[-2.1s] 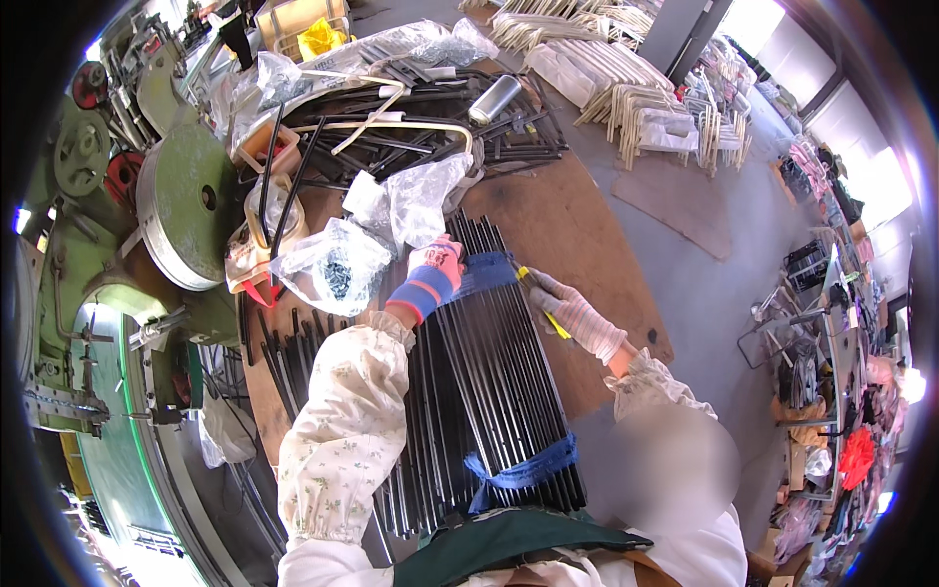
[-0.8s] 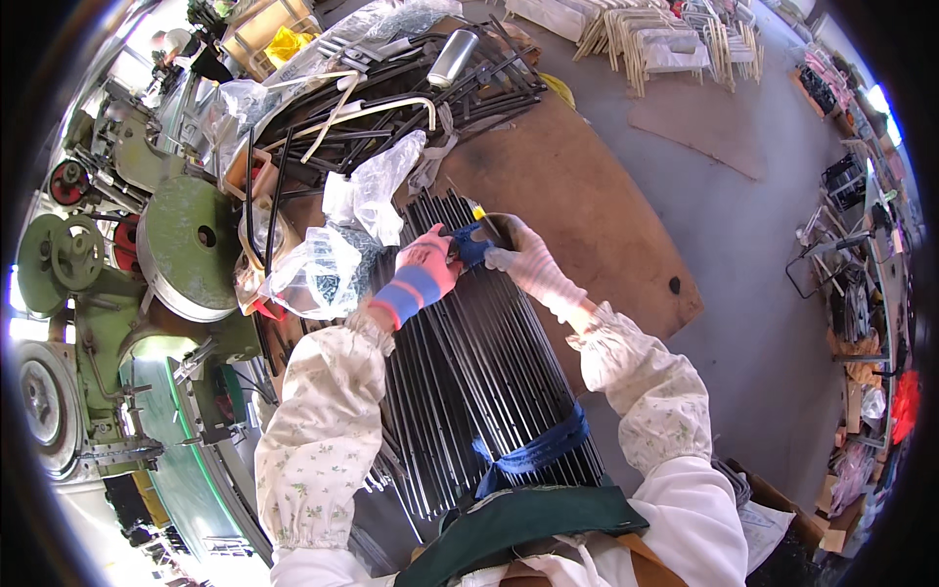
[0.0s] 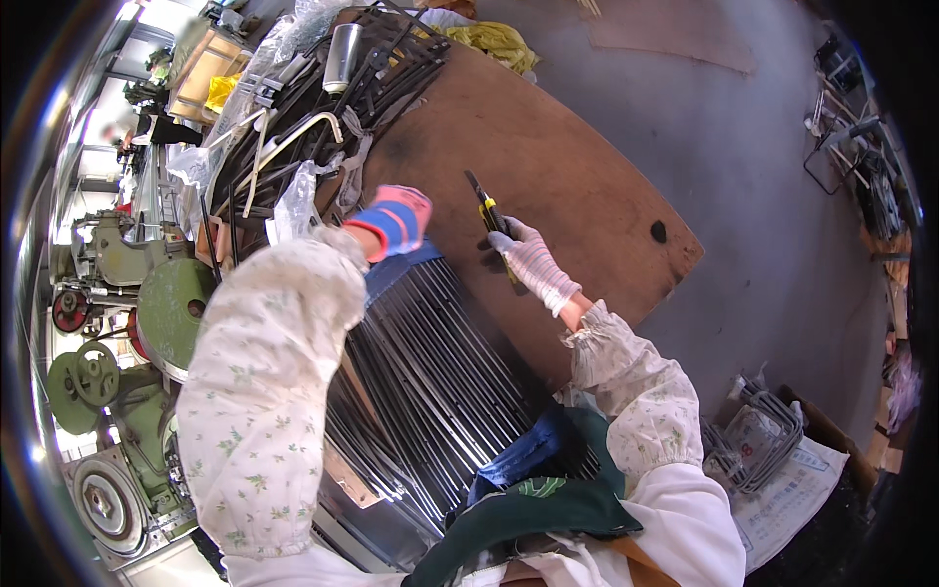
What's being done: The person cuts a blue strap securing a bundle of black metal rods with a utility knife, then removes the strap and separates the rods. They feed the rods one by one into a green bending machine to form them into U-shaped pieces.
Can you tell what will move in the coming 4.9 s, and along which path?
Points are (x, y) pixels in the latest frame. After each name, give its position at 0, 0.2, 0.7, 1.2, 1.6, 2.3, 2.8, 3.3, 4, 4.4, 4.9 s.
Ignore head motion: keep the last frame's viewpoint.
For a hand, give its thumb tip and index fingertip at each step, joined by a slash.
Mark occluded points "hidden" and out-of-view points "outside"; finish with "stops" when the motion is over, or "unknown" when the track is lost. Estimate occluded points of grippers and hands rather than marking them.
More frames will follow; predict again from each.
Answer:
yellow and black utility knife: (496, 227) (496, 251) (397, 260) (423, 233) (463, 272) (452, 278) (435, 253) (473, 215) (485, 256) (462, 200) (605, 363)
blue fabric strap: (399, 266) (399, 266) (378, 281) (405, 244) (400, 258) (367, 260) (367, 260) (367, 260) (410, 232) (396, 236) (387, 234)
left hand: (405, 228)/(402, 225) (379, 216)/(367, 206) (385, 310)/(365, 284) (408, 276)/(396, 273) (396, 288)/(392, 286) (391, 293)/(381, 289) (402, 306)/(392, 306) (413, 293)/(403, 297) (410, 245)/(402, 239) (393, 264)/(386, 258) (430, 417)/(411, 405)
right hand: (486, 236)/(481, 229) (486, 254)/(480, 251) (405, 271)/(396, 252) (420, 255)/(415, 239) (456, 289)/(450, 265) (458, 299)/(452, 268) (445, 275)/(443, 253) (486, 207)/(487, 189) (485, 277)/(483, 265) (471, 220)/(471, 204) (607, 387)/(601, 359)

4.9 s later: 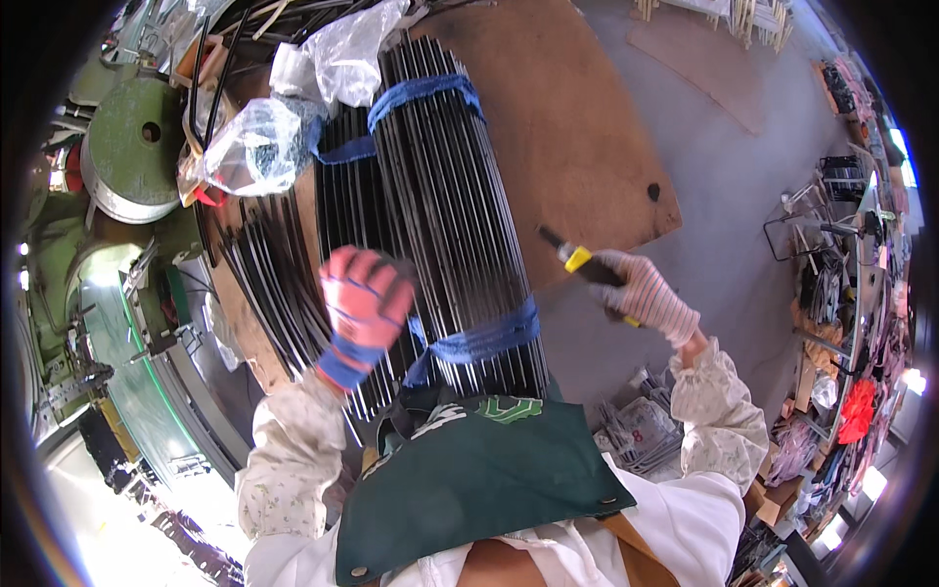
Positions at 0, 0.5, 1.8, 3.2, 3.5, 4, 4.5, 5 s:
yellow and black utility knife: (594, 270) (578, 355) (566, 350) (499, 88) (563, 166) (569, 181) stops
bundle of black metal rods: (455, 213) (455, 213) (455, 213) (455, 213) (455, 213) (457, 221) (462, 233) (478, 223)
blue fabric strap: (481, 340) (511, 315) (513, 314) (477, 349) (477, 349) (477, 349) (477, 349) (503, 341)
left hand: (403, 282)/(390, 261) (489, 321)/(476, 307) (489, 313)/(481, 302) (405, 208)/(399, 189) (386, 272)/(379, 262) (449, 361)/(450, 356) (433, 365)/(482, 351) (447, 354)/(456, 347)
right hand: (594, 292)/(588, 268) (575, 372)/(570, 354) (551, 361)/(546, 344) (495, 87)/(501, 82) (562, 175)/(555, 166) (540, 303)/(529, 297) (553, 391)/(547, 390) (576, 328)/(563, 322)

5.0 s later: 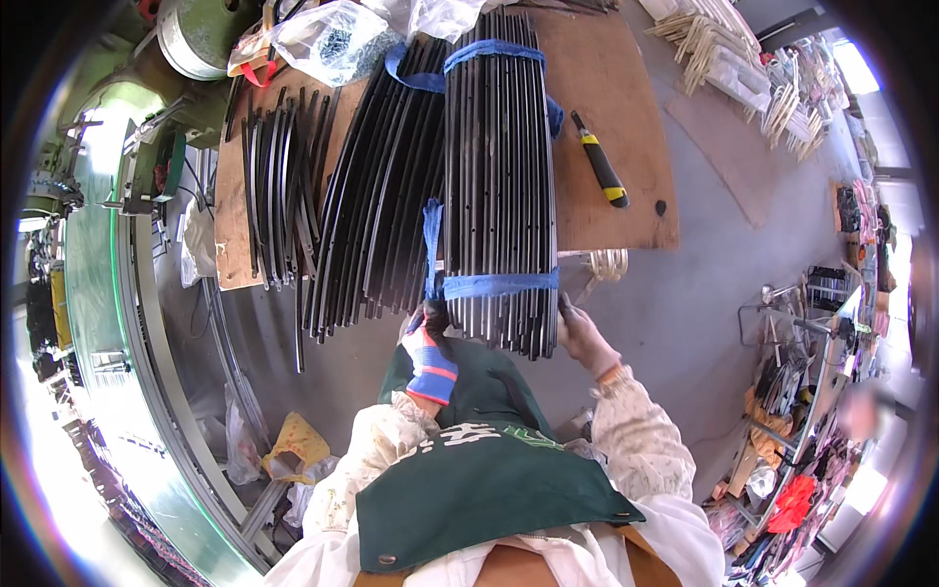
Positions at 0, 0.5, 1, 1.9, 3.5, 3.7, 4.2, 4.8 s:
yellow and black utility knife: (602, 164) (602, 164) (602, 164) (602, 164) (515, 48) (328, 42) outside (410, 3)
bundle of black metal rods: (500, 176) (493, 180) (479, 181) stops
blue fabric strap: (496, 283) (486, 300) (427, 360) (419, 465) (226, 202) (249, 185) (227, 231) (365, 130)
left hand: (422, 301)/(432, 299) (487, 393)/(487, 388) (542, 461)/(549, 452) (365, 478)/(363, 475) (267, 192)/(261, 181) (284, 195)/(285, 189) (242, 230)/(248, 223) (423, 86)/(431, 63)
right hand: (557, 314)/(545, 307) (560, 255)/(518, 259) (568, 364)/(547, 363) (532, 429)/(534, 424) (545, 78)/(542, 67) (373, 59)/(364, 29) (438, 16)/outside (515, 56)/(559, 42)

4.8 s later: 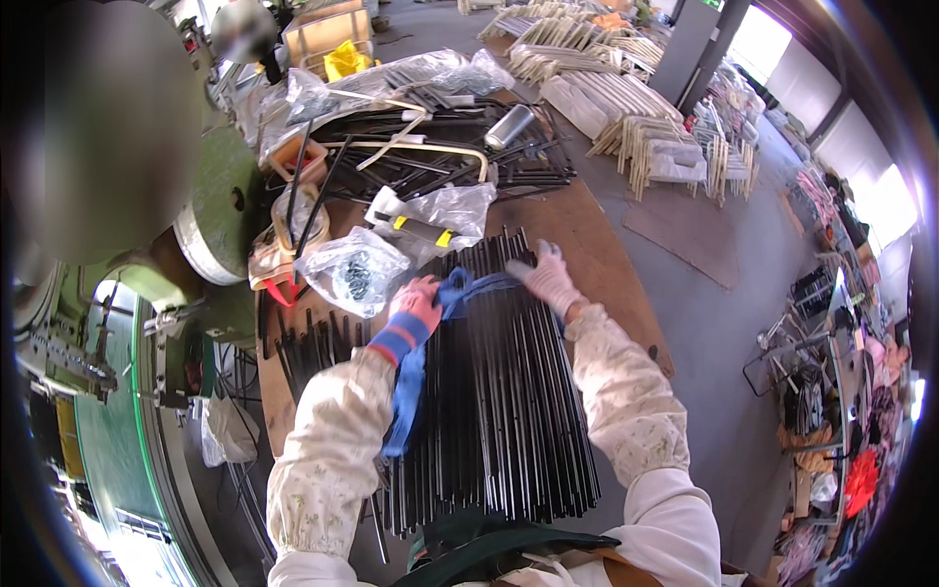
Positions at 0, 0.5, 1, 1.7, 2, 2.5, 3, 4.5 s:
bundle of black metal rods: (528, 379) (521, 375) (520, 374) (512, 372) (512, 373) (504, 372) (499, 372) (533, 370)
blue fabric strap: (412, 367) (454, 294) (447, 321) (438, 331) (433, 339) (435, 331) (224, 255) (486, 339)
left hand: (443, 310)/(444, 285) (459, 248)/(460, 236) (472, 356)/(464, 335) (425, 320)/(431, 286) (426, 322)/(423, 315) (439, 311)/(447, 319) (243, 278)/(242, 270) (490, 374)/(488, 357)
right hand: (513, 270)/(542, 242) (512, 314)/(547, 283) (511, 266)/(523, 254) (548, 307)/(543, 299) (549, 335)/(556, 322) (522, 356)/(556, 321) (534, 309)/(540, 291) (574, 337)/(575, 326)

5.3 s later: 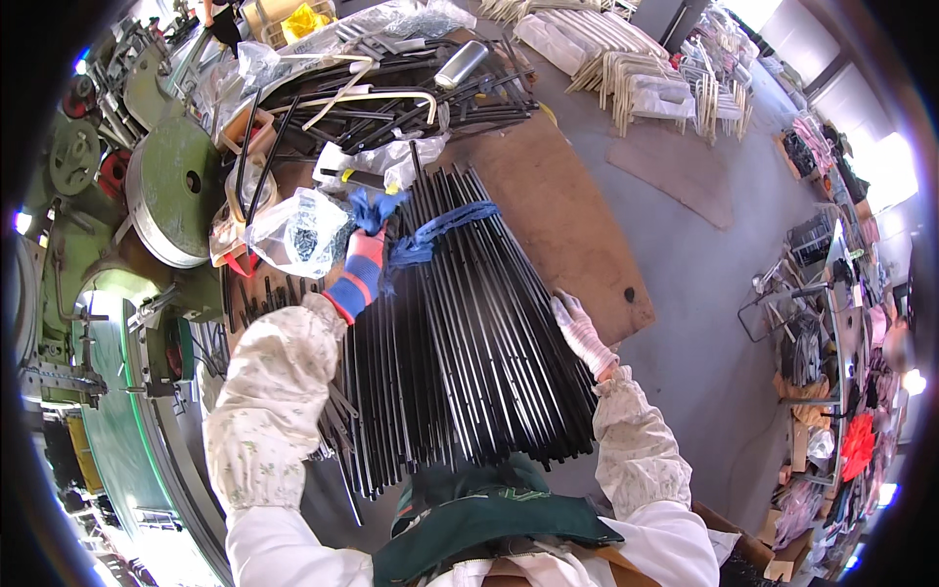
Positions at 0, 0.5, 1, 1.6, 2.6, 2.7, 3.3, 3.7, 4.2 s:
bundle of black metal rods: (491, 316) (482, 336) (516, 324) (511, 327) (503, 327) stops
blue fabric strap: (374, 210) (291, 188) (481, 259) (467, 251) (243, 542) (261, 563) (432, 424) (414, 428) (407, 402)
blue fabric strap: (453, 220) (433, 251) (480, 210) (480, 210) (473, 192) (467, 192) (469, 194) stops
left hand: (380, 216)/(381, 221) (304, 196)/(299, 197) (473, 277)/(459, 244) (453, 258)/(461, 228) (227, 553)/(231, 547) (253, 579)/(259, 581) (427, 428)/(427, 423) (417, 425)/(415, 425) (413, 408)/(412, 414)
right hand: (552, 305)/(557, 291) (563, 312)/(566, 310) (576, 314)/(590, 321) (553, 327)/(582, 307) (642, 169)/(630, 166) (660, 191)/(657, 193) (601, 259)/(596, 267) (593, 263)/(590, 271) (603, 284)/(600, 290)

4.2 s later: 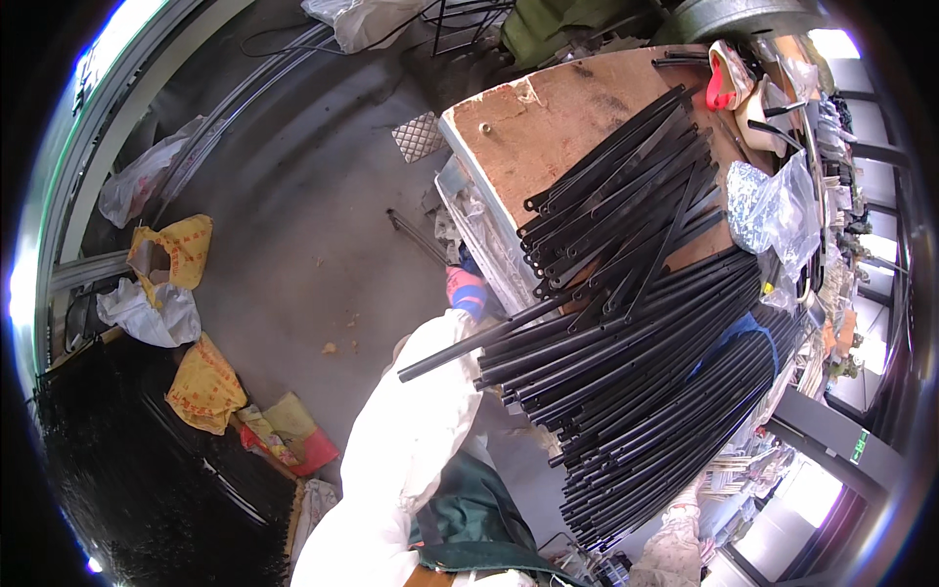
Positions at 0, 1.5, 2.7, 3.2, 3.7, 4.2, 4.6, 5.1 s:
bundle of black metal rods: (690, 418) (690, 418) (672, 413) (681, 417) (656, 419) (639, 414) (644, 419) (644, 405)
blue fabric strap: (467, 261) (405, 351) (458, 403) (482, 466) (445, 462) (408, 429) (407, 435) (409, 408)
blue fabric strap: (753, 324) (749, 329) (772, 367) (772, 367) (772, 367) (772, 367) (761, 327) (764, 297)
left hand: (463, 274)/(449, 272) (409, 326)/(417, 346) (491, 397)/(483, 388) (497, 443)/(510, 435) (474, 454)/(480, 439) (436, 414)/(439, 406) (440, 411)/(435, 399) (442, 397)/(431, 387)
right hand: (681, 455)/(669, 450) (718, 504)/(717, 500) (784, 318)/(782, 310) (765, 293)/(765, 285) (749, 311)/(744, 285) (721, 397)/(732, 382) (752, 318)/(747, 319) (761, 300)/(764, 289)

